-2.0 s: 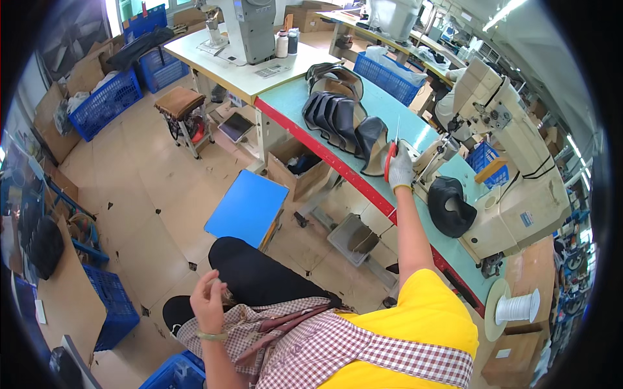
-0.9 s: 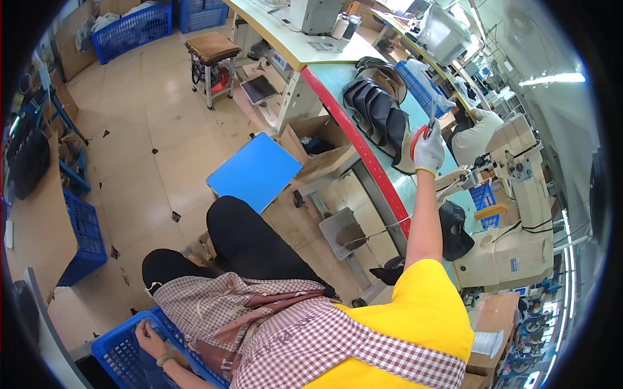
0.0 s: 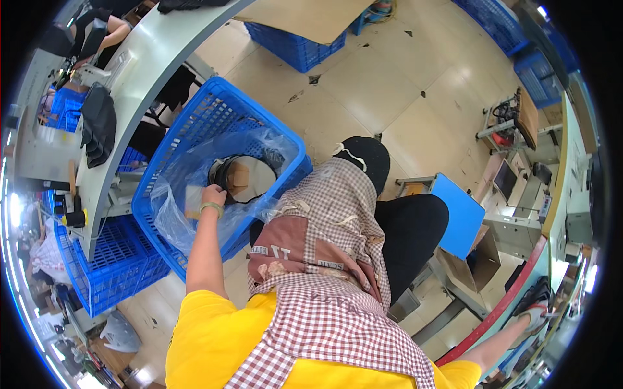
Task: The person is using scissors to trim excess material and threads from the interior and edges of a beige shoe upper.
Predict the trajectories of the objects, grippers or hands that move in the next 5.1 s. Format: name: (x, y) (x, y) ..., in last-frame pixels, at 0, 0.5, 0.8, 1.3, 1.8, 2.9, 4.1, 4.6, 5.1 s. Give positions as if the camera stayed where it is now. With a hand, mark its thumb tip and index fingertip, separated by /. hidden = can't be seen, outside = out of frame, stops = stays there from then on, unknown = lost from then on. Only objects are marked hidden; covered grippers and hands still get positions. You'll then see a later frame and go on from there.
red-handled scissors: (541, 309) (539, 352) (558, 275) (386, 147) (439, 210) (451, 243) (397, 268) (396, 264) (400, 263)
black shoe upper with beige lining: (247, 179) (256, 175) (261, 178) (292, 147) (394, 186) (415, 203) (418, 201) (419, 202) (424, 207)
stack of black shoe uppers: (535, 300) (532, 314) stops
left hand: (225, 190)/(220, 188) (242, 176)/(234, 170) (240, 171)/(238, 166) (231, 134)/(228, 123) (381, 148)/(392, 152) (397, 223)/(388, 218) (386, 222)/(391, 222) (390, 226)/(394, 224) (392, 222)/(393, 224)
right hand: (549, 302)/(553, 304) (543, 346)/(544, 347) (557, 263)/(560, 254) (364, 154)/(382, 125) (425, 204)/(441, 186) (446, 246)/(461, 233) (403, 280)/(395, 250) (407, 272)/(391, 247) (414, 276)/(397, 250)

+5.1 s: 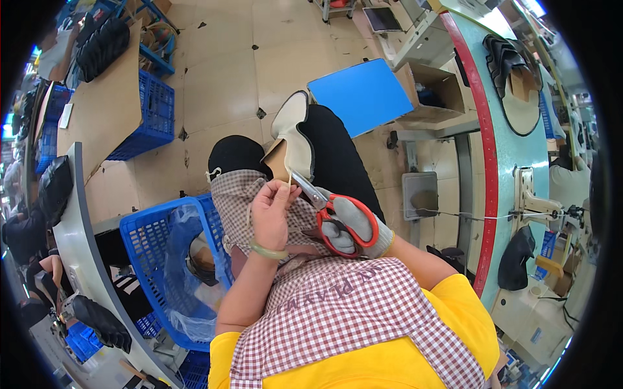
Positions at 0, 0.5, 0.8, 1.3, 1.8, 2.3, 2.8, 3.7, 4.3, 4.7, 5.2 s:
red-handled scissors: (322, 204) (333, 204) (328, 198) (330, 191) (328, 207) (331, 208) (334, 203) (323, 198) (321, 185) (326, 186) (350, 192)
black shoe upper with beige lining: (291, 144) (298, 145) (298, 143) (297, 150) (292, 163) (300, 161) (301, 164) (300, 164) (296, 163) (300, 165) (309, 171)
left hand: (283, 185)/(287, 184) (310, 193)/(313, 192) (314, 196)/(315, 199) (311, 220)/(310, 221) (284, 228)/(285, 229) (303, 186)/(297, 187) (307, 192)/(304, 194) (303, 203)/(301, 204) (302, 227)/(297, 226) (287, 217)/(289, 218) (294, 176)/(287, 169)
right hand: (338, 202)/(315, 195) (348, 202)/(328, 194) (339, 194)/(323, 195) (340, 191)/(328, 182) (333, 213)/(328, 197) (340, 210)/(329, 199) (341, 204)/(332, 194) (326, 202)/(326, 186) (325, 181)/(320, 171) (331, 177)/(322, 179) (365, 189)/(341, 180)

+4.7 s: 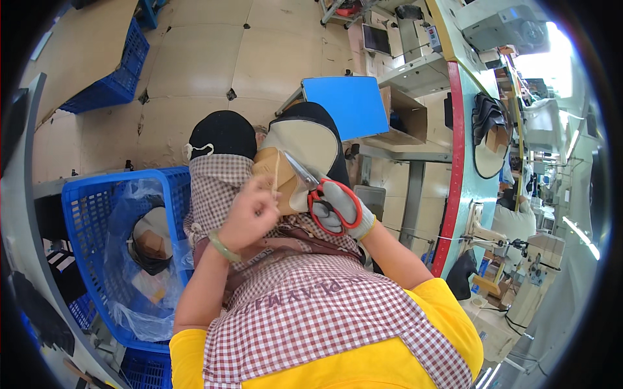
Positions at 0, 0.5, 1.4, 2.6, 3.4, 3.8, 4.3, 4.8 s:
red-handled scissors: (316, 187) (349, 198) (330, 206) (334, 183) (315, 164) (332, 179) (336, 199) (335, 207)
black shoe upper with beige lining: (297, 160) (301, 169) (309, 178) (308, 177) (303, 178) (303, 177) (299, 178) (298, 171)
left hand: (273, 212)/(274, 213) (285, 170)/(278, 161) (290, 168)/(290, 170) (296, 173)/(297, 174) (302, 204)/(301, 205) (253, 166)/(261, 163) (280, 178)/(269, 164) (278, 161)/(281, 153)
right hand: (327, 179)/(311, 179) (370, 199)/(337, 184) (345, 209)/(323, 192) (339, 186)/(323, 177) (325, 158)/(315, 162) (340, 181)/(325, 176) (348, 204)/(328, 188) (349, 215)/(328, 193)

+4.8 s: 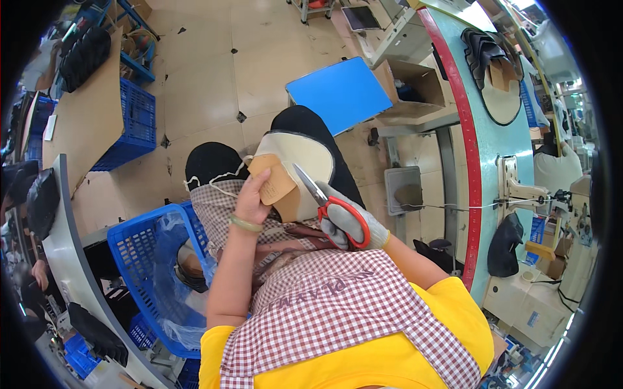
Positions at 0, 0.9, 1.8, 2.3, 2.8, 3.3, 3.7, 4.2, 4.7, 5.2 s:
red-handled scissors: (323, 202) (310, 189) (315, 185) (315, 184) (314, 203) (316, 185) (284, 188) (266, 185) (270, 191) (283, 217)
black shoe upper with beige lining: (293, 175) (288, 160) (292, 160) (291, 160) (290, 158) (280, 150) (251, 152) (258, 175) (250, 179) (260, 183)
left hand: (268, 171)/(274, 162) (274, 163)/(273, 154) (278, 163)/(275, 153) (277, 165)/(275, 154) (270, 164)/(268, 153) (268, 168)/(275, 163) (230, 165)/(247, 146) (258, 207)/(251, 201) (228, 201)/(225, 197) (238, 210)/(239, 209)
right hand: (331, 208)/(320, 189) (323, 186)/(309, 178) (328, 185)/(316, 194) (325, 183)/(315, 188) (313, 217)/(304, 192) (329, 196)/(312, 170) (300, 208)/(276, 169) (274, 194)/(253, 170) (274, 205)/(259, 178) (290, 225)/(274, 204)

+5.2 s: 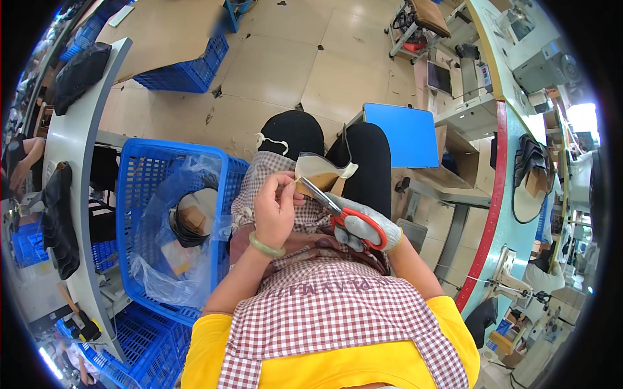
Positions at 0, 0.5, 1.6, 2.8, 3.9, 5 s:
red-handled scissors: (337, 211) (345, 217) (346, 210) (390, 211) (376, 209) (415, 161)
black shoe upper with beige lining: (326, 172) (339, 168) (363, 173) (352, 162) (343, 157) (294, 157)
left hand: (293, 185)/(294, 185) (310, 194)/(312, 196) (323, 202)/(327, 205) (349, 179)/(352, 170) (342, 182)/(348, 173) (260, 136)/(297, 120)
right hand: (347, 220)/(327, 197) (351, 229)/(335, 202) (355, 221)/(340, 203) (407, 220)/(380, 205) (396, 210)/(365, 210) (411, 175)/(401, 148)

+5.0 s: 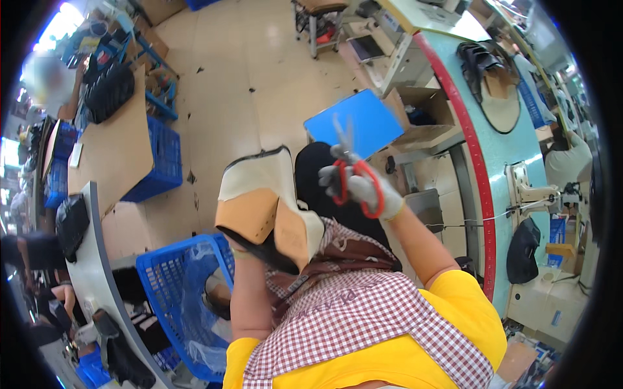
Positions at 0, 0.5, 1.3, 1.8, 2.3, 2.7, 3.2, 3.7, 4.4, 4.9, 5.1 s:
red-handled scissors: (349, 160) (322, 119) (431, 96) (544, 144) (502, 128) (520, 151) (493, 98) (384, 97) (250, 196) (284, 184) (267, 217)
black shoe upper with beige lining: (268, 209) (264, 182) (341, 119) (519, 90) (493, 95) (493, 107) stops
black shoe upper with beige lining: (218, 295) (218, 295) (218, 295) (218, 295) (218, 295) (226, 298) (231, 288) (211, 276) (204, 267) (239, 229) (235, 239)
left hand: (217, 219)/(237, 190) (241, 214)/(258, 184) (303, 159)/(299, 168) (254, 165)/(246, 157) (212, 209)/(210, 208) (230, 309)/(224, 311) (221, 295)/(219, 295) (208, 298)/(208, 299) (176, 286)/(167, 278) (202, 226)/(197, 221) (206, 226)/(216, 223)
right hand: (349, 177)/(333, 156) (306, 147)/(303, 110) (404, 105)/(425, 75) (527, 125)/(539, 125) (507, 124)/(505, 121) (528, 138)/(527, 144) (481, 87)/(489, 69) (372, 99)/(367, 70) (244, 214)/(238, 193) (274, 201)/(274, 166) (258, 230)/(248, 196)

